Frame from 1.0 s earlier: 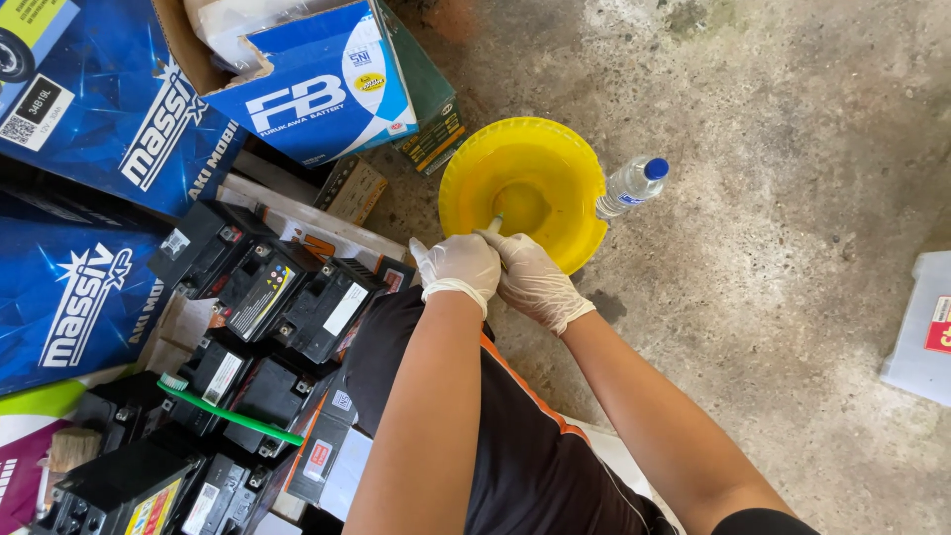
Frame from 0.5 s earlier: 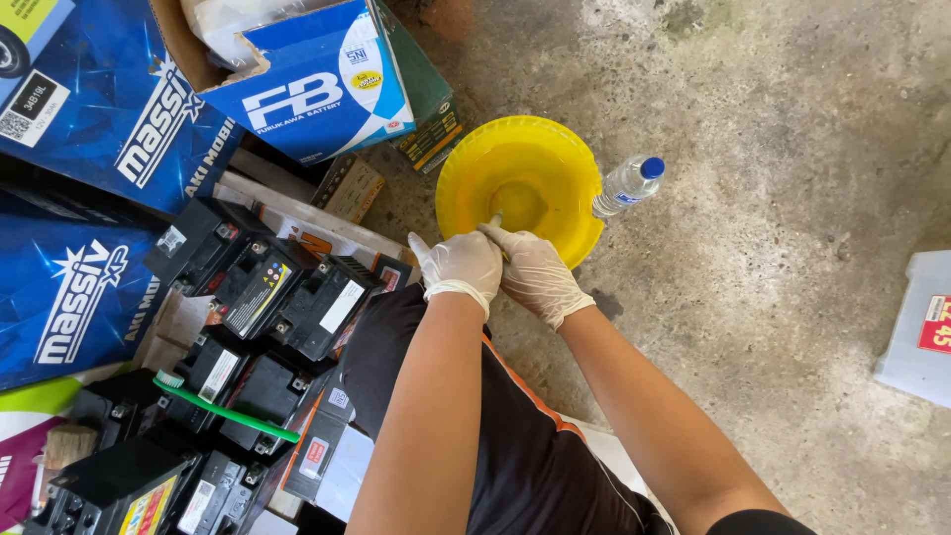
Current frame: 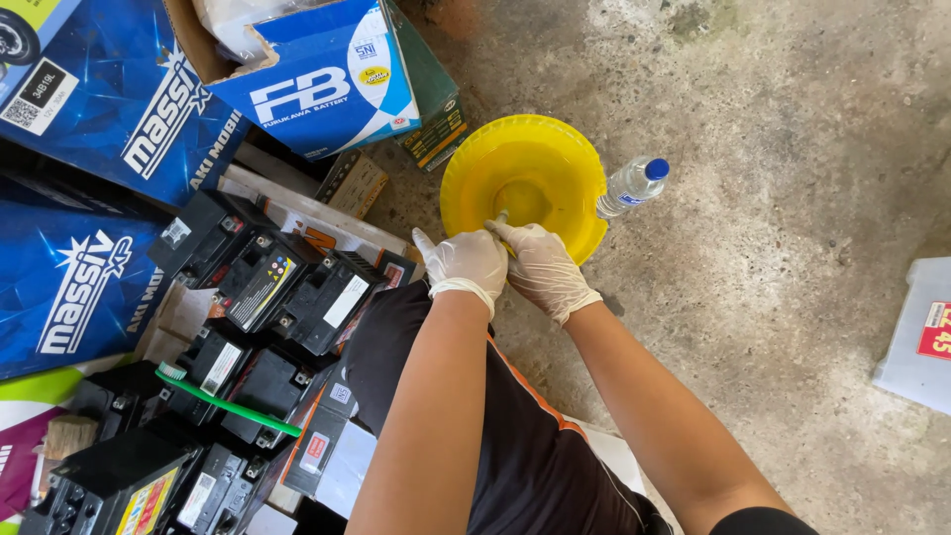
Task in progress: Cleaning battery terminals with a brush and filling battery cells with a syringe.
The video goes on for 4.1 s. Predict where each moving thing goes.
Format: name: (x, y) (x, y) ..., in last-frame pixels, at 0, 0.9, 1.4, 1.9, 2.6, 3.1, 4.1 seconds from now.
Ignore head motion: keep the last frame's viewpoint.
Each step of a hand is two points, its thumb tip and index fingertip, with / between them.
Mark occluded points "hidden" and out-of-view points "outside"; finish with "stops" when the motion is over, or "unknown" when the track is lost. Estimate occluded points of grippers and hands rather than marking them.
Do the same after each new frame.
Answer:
clear plastic syringe: (496, 227) (489, 244) (450, 236) (441, 241) (414, 248) (388, 252) (289, 249)
green toothbrush: (227, 406) (227, 406) (227, 406) (195, 396) (199, 362) (290, 225) (308, 207)
left hand: (488, 244)/(484, 261) (394, 319)/(372, 293) (280, 385)/(245, 370) (250, 406)/(214, 384) (198, 426)/(166, 381) (280, 257)/(274, 225) (300, 230)/(294, 204)
right hand: (493, 245)/(483, 227) (489, 256)/(495, 229) (456, 271)/(457, 229) (450, 278)/(447, 236) (423, 324)/(410, 284) (396, 322)/(389, 269) (279, 303)/(280, 264)

